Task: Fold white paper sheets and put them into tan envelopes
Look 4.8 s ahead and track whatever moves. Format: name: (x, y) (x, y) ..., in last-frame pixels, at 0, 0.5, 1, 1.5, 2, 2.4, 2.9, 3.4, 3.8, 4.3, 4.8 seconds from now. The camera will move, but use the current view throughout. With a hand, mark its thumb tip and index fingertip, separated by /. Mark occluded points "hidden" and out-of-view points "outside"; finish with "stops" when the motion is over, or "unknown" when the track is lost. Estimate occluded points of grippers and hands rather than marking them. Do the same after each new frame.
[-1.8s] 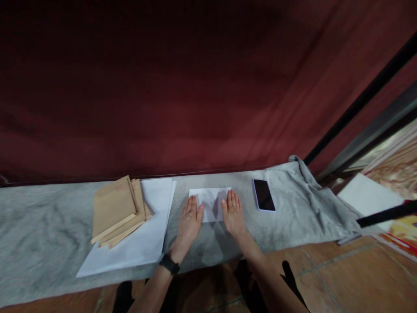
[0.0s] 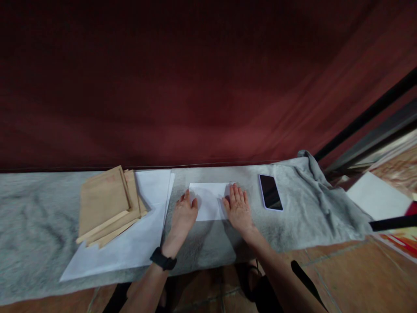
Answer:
folded white paper sheet: (212, 201) (215, 201) (215, 190) (218, 199) (211, 204) stops
left hand: (193, 200)/(188, 192) (194, 197)/(191, 197) (195, 185)/(202, 188) (200, 205)/(199, 193) (190, 201)/(185, 183) (195, 201)/(193, 188) (212, 224)/(214, 204) (207, 220)/(200, 203) (197, 217)/(189, 202) (210, 205)/(213, 190) (205, 202)/(205, 189)
right hand: (224, 201)/(230, 188) (203, 224)/(209, 202) (225, 197)/(220, 186) (238, 195)/(238, 192) (239, 210)/(237, 197) (237, 207)/(236, 199) (211, 220)/(209, 203) (218, 218)/(223, 200) (228, 213)/(235, 197) (211, 200)/(210, 190) (210, 199)/(212, 188)

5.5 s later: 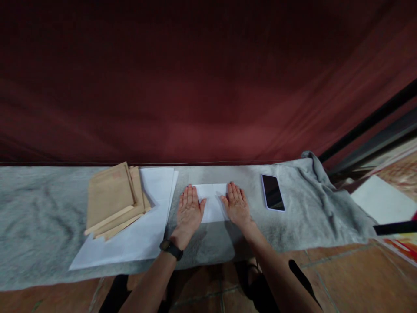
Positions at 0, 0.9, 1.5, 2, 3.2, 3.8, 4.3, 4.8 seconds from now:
left hand: (203, 200)/(193, 188) (214, 206)/(215, 193) (212, 201)/(213, 188) (208, 201)/(201, 188) (213, 221)/(204, 203) (216, 223)/(211, 205) (218, 224)/(216, 206) (218, 220)/(216, 205)
right hand: (223, 197)/(229, 186) (215, 201)/(216, 190) (217, 198)/(219, 187) (228, 198)/(232, 186) (226, 216)/(230, 200) (223, 215)/(222, 198) (217, 214)/(214, 201) (215, 204)/(213, 193)

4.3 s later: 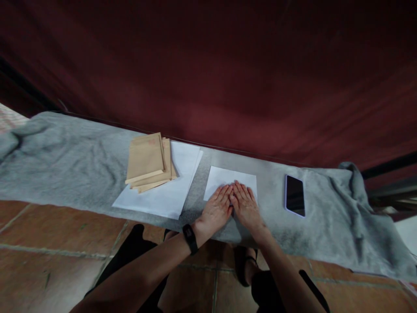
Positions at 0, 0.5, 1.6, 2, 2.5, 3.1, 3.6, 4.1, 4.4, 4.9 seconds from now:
left hand: (232, 207)/(233, 191) (233, 204)/(234, 191) (226, 184)/(220, 170) (227, 187)/(221, 173) (239, 205)/(236, 187) (246, 215)/(244, 194) (250, 227)/(249, 201) (239, 202)/(241, 187) (232, 191)/(234, 179) (228, 186)/(228, 174)
right hand: (233, 199)/(232, 186) (233, 189)/(232, 179) (245, 187)/(250, 177) (256, 189)/(259, 182) (258, 190)/(256, 189) (254, 191)/(252, 196) (253, 192)/(254, 198) (247, 188)/(244, 180) (236, 189)/(235, 179) (236, 188)/(239, 177)

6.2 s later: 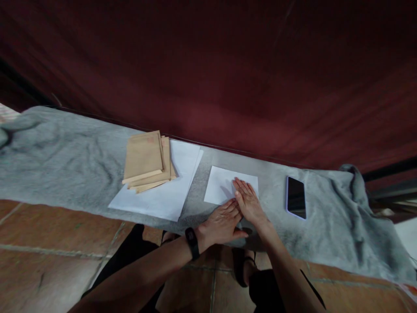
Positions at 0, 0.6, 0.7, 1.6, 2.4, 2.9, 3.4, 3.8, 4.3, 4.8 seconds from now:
folded white paper sheet: (233, 187) (232, 188) (232, 188) (232, 187) (232, 189) (233, 189) (233, 190) (246, 176) (232, 175) (252, 179)
left hand: (248, 236)/(247, 208) (247, 240)/(246, 216) (247, 234)/(245, 217) (235, 190)/(229, 175) unknown
right hand: (236, 193)/(232, 182) (236, 191)/(234, 180) (237, 191)/(234, 180) (239, 192)/(241, 179) (258, 191)/(257, 187) (252, 193)/(250, 195) unknown

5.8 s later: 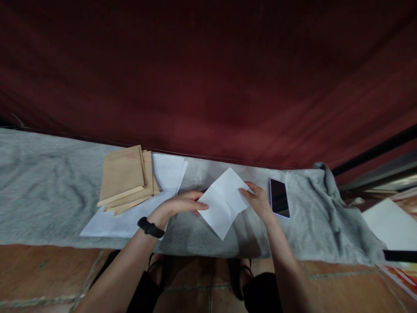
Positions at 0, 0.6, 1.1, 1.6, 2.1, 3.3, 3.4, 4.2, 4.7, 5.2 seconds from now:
folded white paper sheet: (223, 203) (216, 192) (217, 194) (221, 193) (221, 193) (220, 198) (220, 198) (222, 200) (226, 192) (223, 193)
left hand: (210, 208)/(211, 207) (205, 198)/(202, 190) (199, 192)/(199, 192) unknown
right hand: (240, 190)/(239, 188) (241, 196)/(232, 187) (233, 211)/(225, 204) (234, 204)/(232, 205) (234, 201)/(233, 197) (235, 215)/(232, 212) (236, 216)/(232, 213) (237, 218)/(234, 219) (240, 198)/(241, 205) (239, 194)/(239, 197)

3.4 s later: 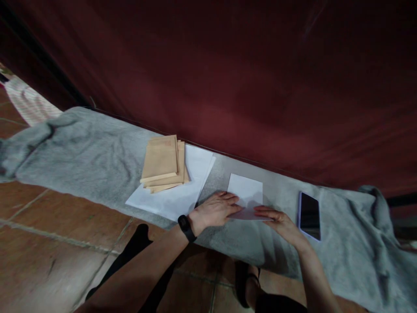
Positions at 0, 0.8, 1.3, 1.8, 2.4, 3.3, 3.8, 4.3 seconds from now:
folded white paper sheet: (244, 199) (247, 201) (251, 194) (247, 194) stops
left hand: (233, 218)/(242, 211) (230, 217)/(239, 213) (232, 194)/(232, 196) (228, 192)/(229, 194) (230, 189)/(228, 191) (230, 188)/(228, 185) (250, 200)/(246, 185) (244, 197)/(238, 180)
right hand: (260, 221)/(255, 217) (261, 223)/(256, 224) (266, 204)/(265, 211) (263, 200)/(262, 203) (262, 200)/(265, 200) (243, 204)/(245, 191) (249, 205)/(249, 191) (255, 204)/(261, 193)

